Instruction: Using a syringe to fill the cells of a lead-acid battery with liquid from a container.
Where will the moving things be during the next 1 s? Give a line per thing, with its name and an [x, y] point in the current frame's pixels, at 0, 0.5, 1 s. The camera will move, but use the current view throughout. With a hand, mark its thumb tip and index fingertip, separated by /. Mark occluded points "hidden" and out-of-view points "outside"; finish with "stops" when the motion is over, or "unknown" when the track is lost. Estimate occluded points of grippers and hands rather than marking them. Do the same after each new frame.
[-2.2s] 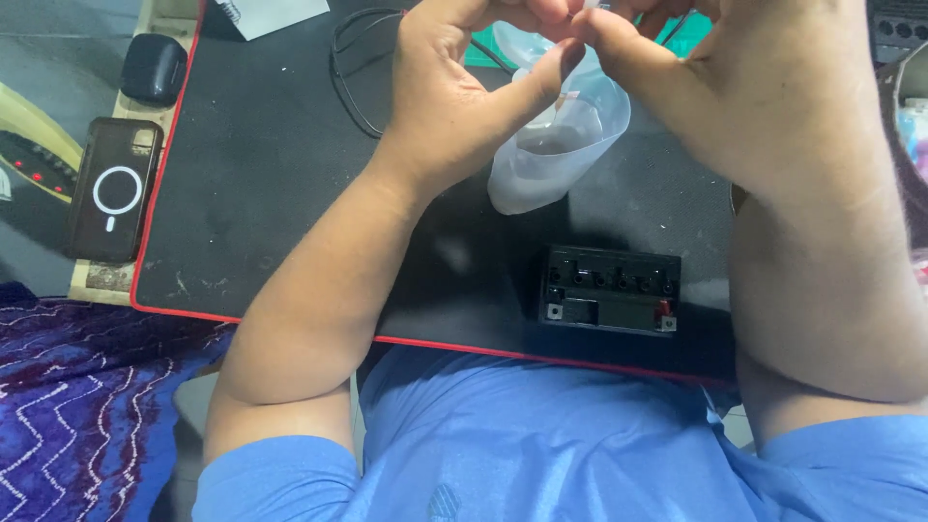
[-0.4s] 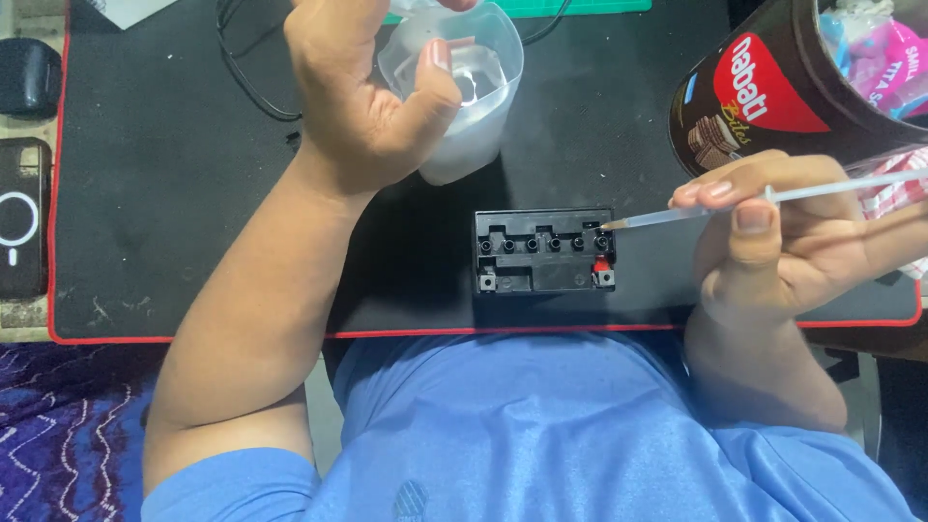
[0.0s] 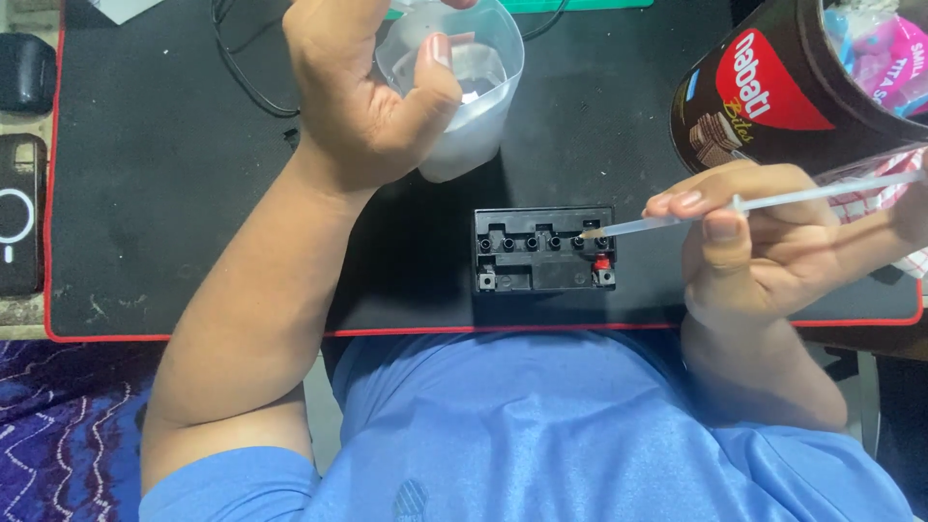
thin clear plastic syringe: [689, 216] [660, 224] [637, 224]
right hand: [732, 204]/[904, 181] [692, 216]/[895, 187] [659, 213]/[841, 173]

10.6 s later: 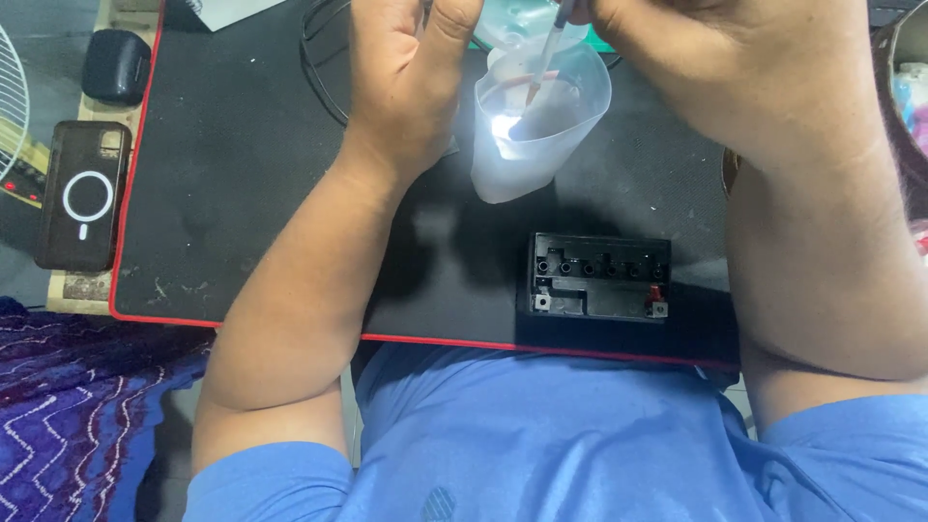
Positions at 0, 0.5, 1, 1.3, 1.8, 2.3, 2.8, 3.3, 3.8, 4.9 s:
thin clear plastic syringe: hidden hidden [717, 82] [768, 238] [745, 256] [735, 256] [724, 262] [724, 265] [723, 267] [709, 264]

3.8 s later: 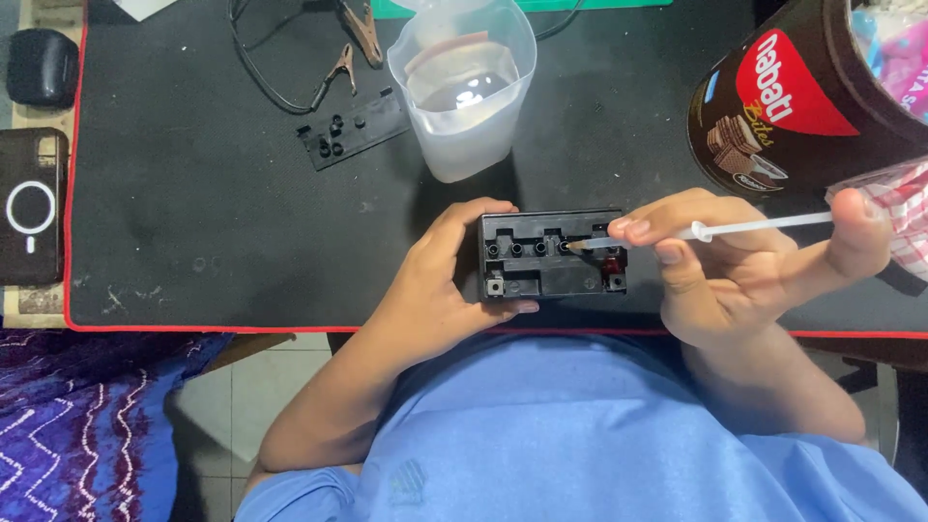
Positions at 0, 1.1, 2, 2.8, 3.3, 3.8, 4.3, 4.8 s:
thin clear plastic syringe: [664, 235] [642, 233] [630, 233] [632, 234] [631, 233] [630, 232] [630, 240] [680, 231]
right hand: [671, 239]/[843, 215] [655, 236]/[792, 201] [652, 238]/[753, 201] [657, 232]/[744, 214] [656, 239]/[723, 216] [658, 234]/[694, 216] [656, 241]/[683, 226] [730, 223]/[778, 204]

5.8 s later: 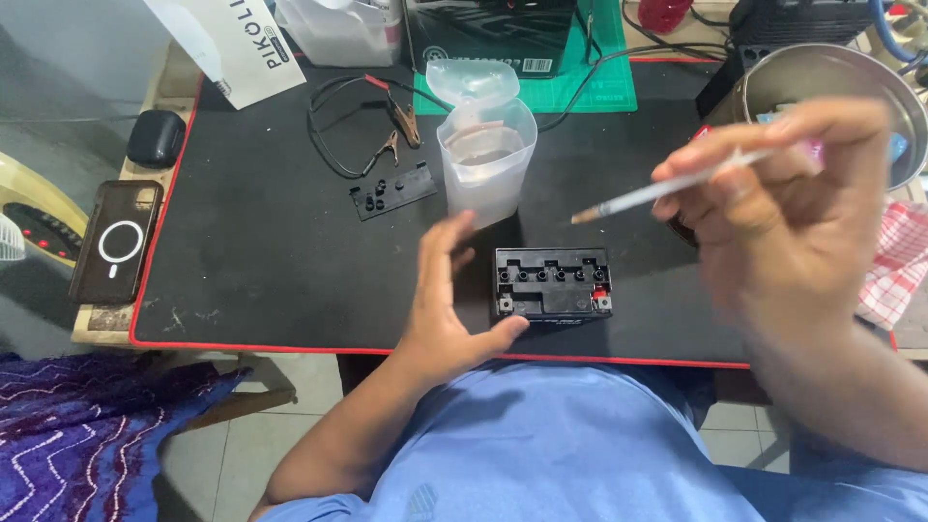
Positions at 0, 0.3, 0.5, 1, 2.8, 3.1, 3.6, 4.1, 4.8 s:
thin clear plastic syringe: [674, 184] [581, 69] [510, 71] [487, 81] [481, 80] [482, 80] [480, 83] stops
left hand: [520, 318]/[471, 219] [448, 275]/[424, 222] [473, 144]/[452, 106] [492, 106]/[486, 78] [484, 102]/[484, 85] [481, 102]/[484, 86] [480, 105]/[482, 88] [480, 106]/[483, 87] [378, 91]/[399, 62]
right hand: [730, 169]/[784, 142] [598, 43]/[627, 20] [515, 32]/[523, 11] [486, 64]/[488, 32] [486, 11]/[487, 4] [476, 58]/[476, 34] [475, 74]/[485, 41] [476, 70]/[488, 45] [474, 67]/[485, 53]

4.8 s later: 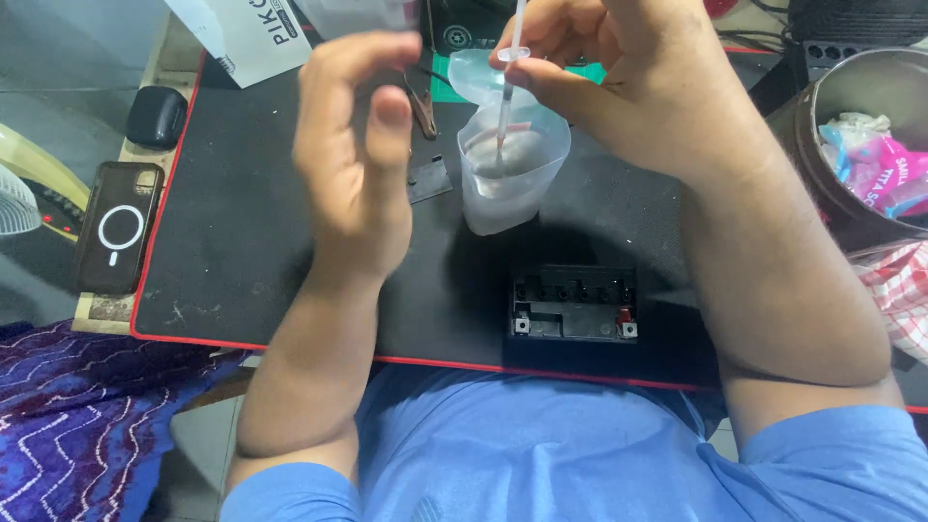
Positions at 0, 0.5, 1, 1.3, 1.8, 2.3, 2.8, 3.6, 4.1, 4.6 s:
thin clear plastic syringe: [508, 90] [517, 81] [635, 152] [706, 195] [679, 263] [656, 276] [653, 276] [647, 278] stops
left hand: [393, 105]/[419, 62] [552, 358]/[523, 227] [551, 351]/[541, 256] stops

